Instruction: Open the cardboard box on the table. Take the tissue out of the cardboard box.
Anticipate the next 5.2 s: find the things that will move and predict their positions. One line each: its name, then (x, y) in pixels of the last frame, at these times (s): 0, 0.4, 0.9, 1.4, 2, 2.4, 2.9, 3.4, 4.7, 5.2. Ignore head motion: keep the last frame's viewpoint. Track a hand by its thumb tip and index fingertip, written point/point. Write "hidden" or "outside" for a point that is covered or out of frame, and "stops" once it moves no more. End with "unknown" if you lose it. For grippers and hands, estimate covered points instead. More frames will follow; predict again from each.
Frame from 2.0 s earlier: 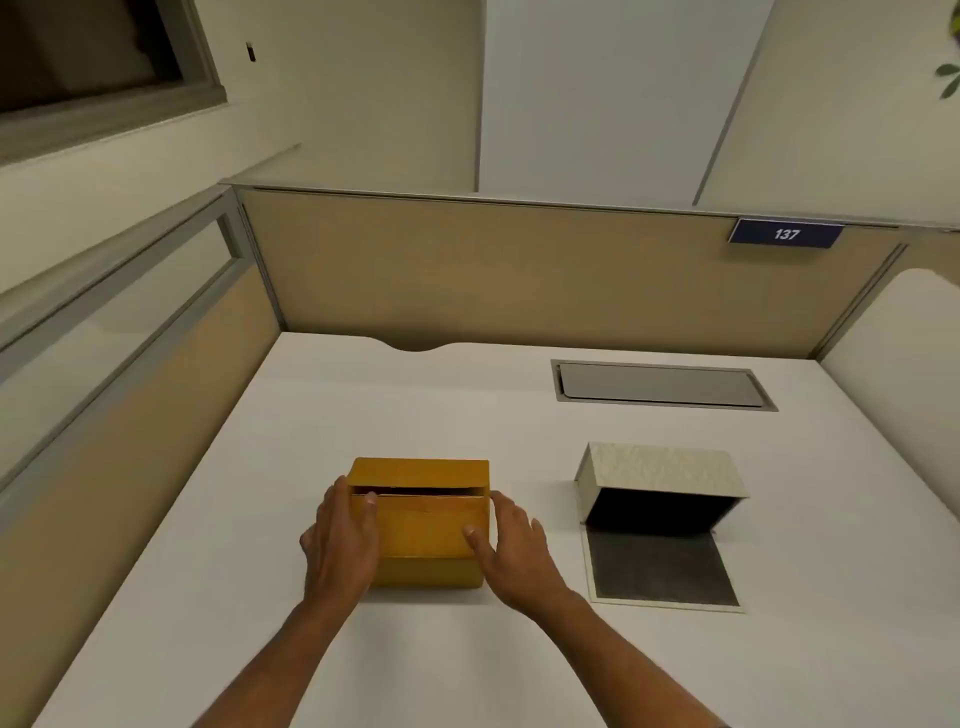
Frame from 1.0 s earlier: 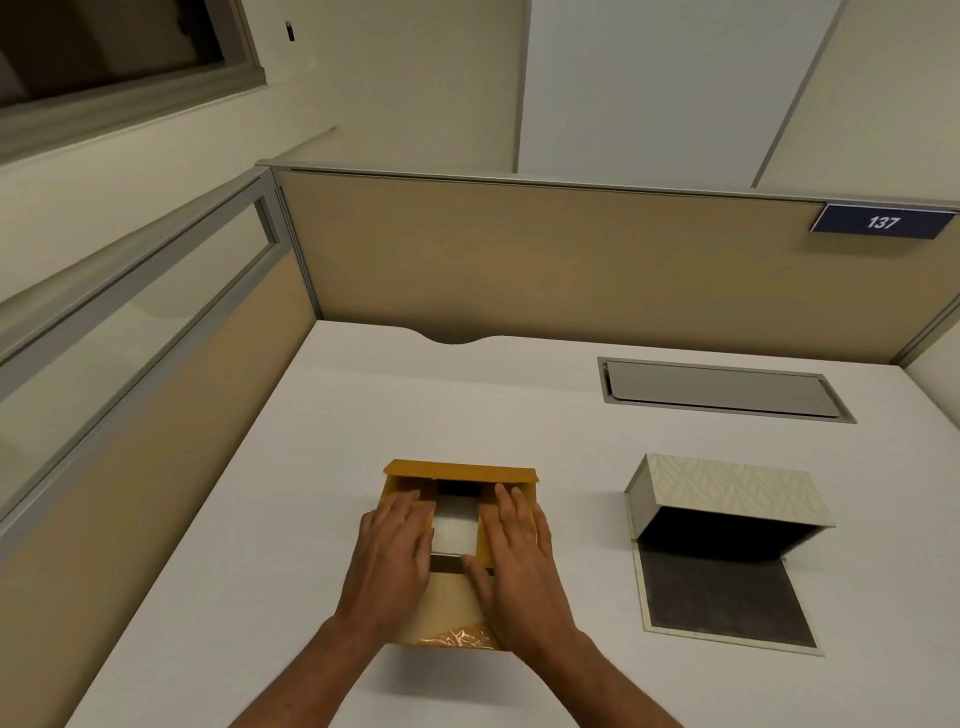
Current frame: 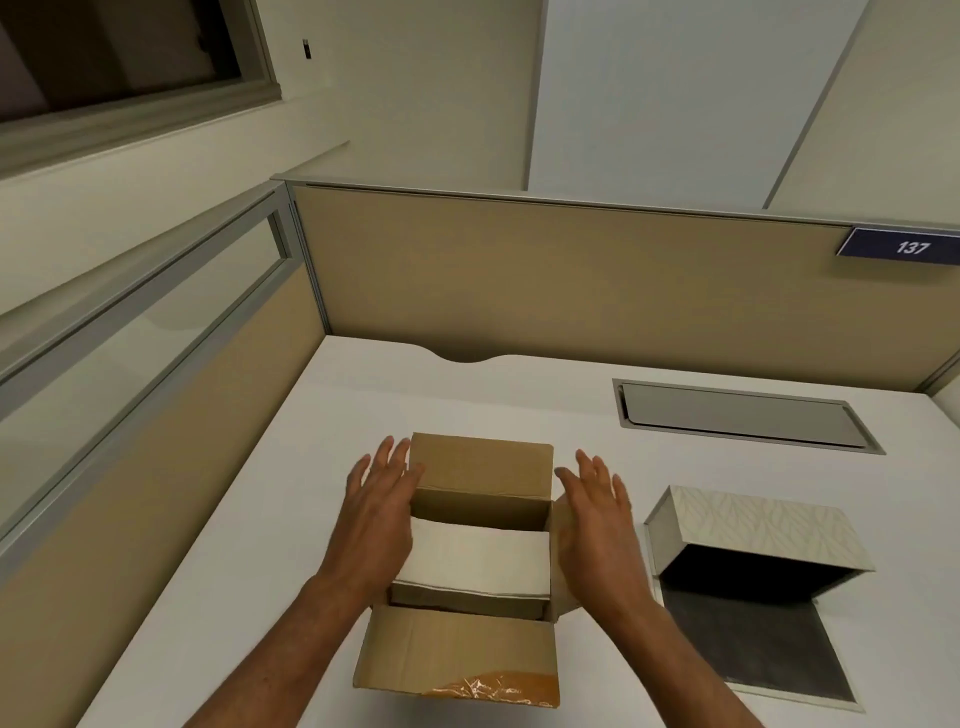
left hand: (408, 509)/(424, 464) (395, 536)/(368, 498) (392, 557)/(389, 552) (451, 553)/(448, 503) (466, 576)/(458, 515) (470, 573)/(460, 515) (469, 564)/(460, 514) (473, 570)/(461, 515) (477, 587)/(465, 505) (436, 573)/(454, 513)
right hand: (565, 515)/(557, 462) (562, 564)/(576, 534) (544, 567)/(556, 551) (490, 558)/(494, 512) (480, 591)/(486, 539) (478, 597)/(488, 545) (475, 598)/(485, 551) (479, 598)/(481, 540) (477, 592)/(480, 535) (483, 585)/(484, 523)

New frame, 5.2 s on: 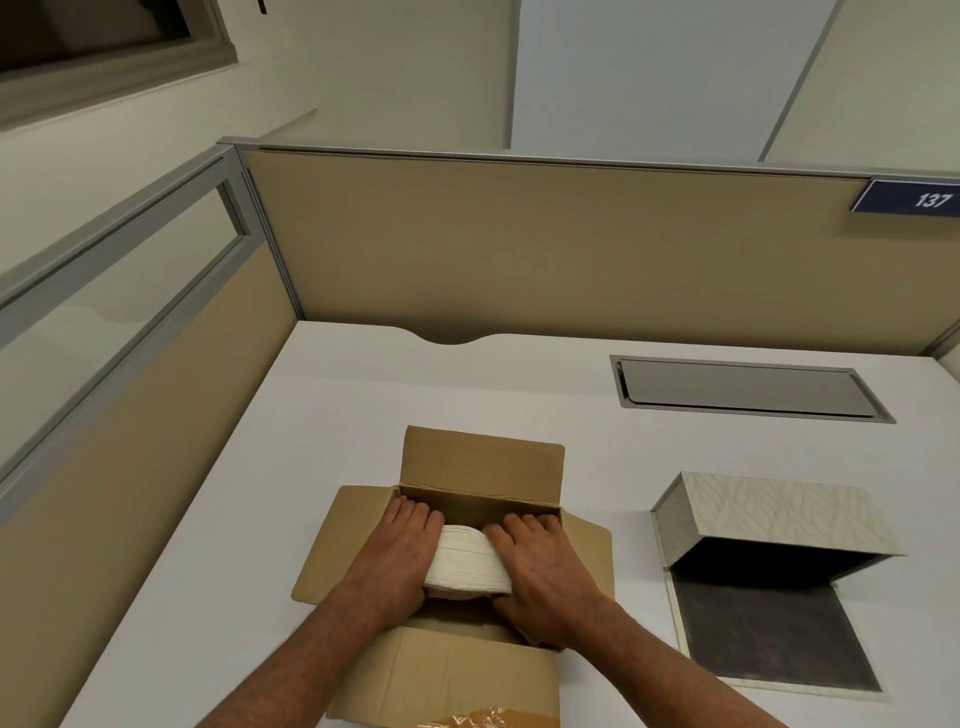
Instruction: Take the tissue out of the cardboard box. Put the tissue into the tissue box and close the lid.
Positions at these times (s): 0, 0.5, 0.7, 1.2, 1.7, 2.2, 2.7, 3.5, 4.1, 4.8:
stack of white tissues: (466, 561) (467, 559) (465, 554) (453, 547) (478, 556) (796, 627) outside (909, 627) (894, 616) outside
cream patterned tissue box: (770, 549) (770, 549) (770, 549) (770, 549) (770, 549) (770, 549) (770, 549) (770, 549) (770, 549) (832, 543)
left hand: (430, 581)/(446, 513) (430, 584)/(444, 523) (424, 586)/(437, 519) (419, 583)/(423, 504) (435, 575)/(428, 490) (610, 577)/(593, 482) (778, 614)/(721, 532) (721, 567)/(663, 533) (714, 560)/(677, 532) (784, 515)/(746, 458)
right hand: (483, 594)/(480, 524) (482, 587)/(490, 527) (484, 584)/(488, 521) (483, 573)/(481, 502) (508, 574)/(516, 498) (736, 582)/(763, 480) (934, 645)/outside (860, 585)/(893, 551) (845, 573)/(871, 550) (889, 529)/(920, 476)

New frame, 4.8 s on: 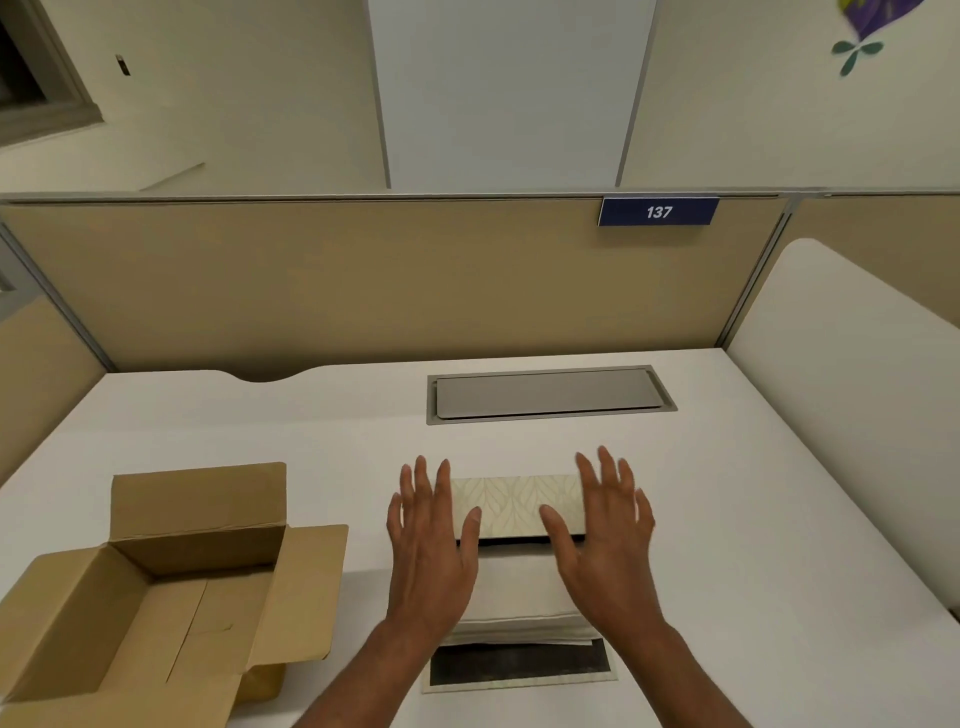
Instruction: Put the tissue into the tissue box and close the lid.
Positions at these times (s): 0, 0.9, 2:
cream patterned tissue box: (518, 530) (514, 567) (521, 616)
left hand: (475, 509)/(442, 459) (504, 570)/(479, 508) (496, 678)/(471, 624)
right hand: (551, 509)/(582, 455) (524, 564)/(539, 515) (552, 680)/(552, 623)

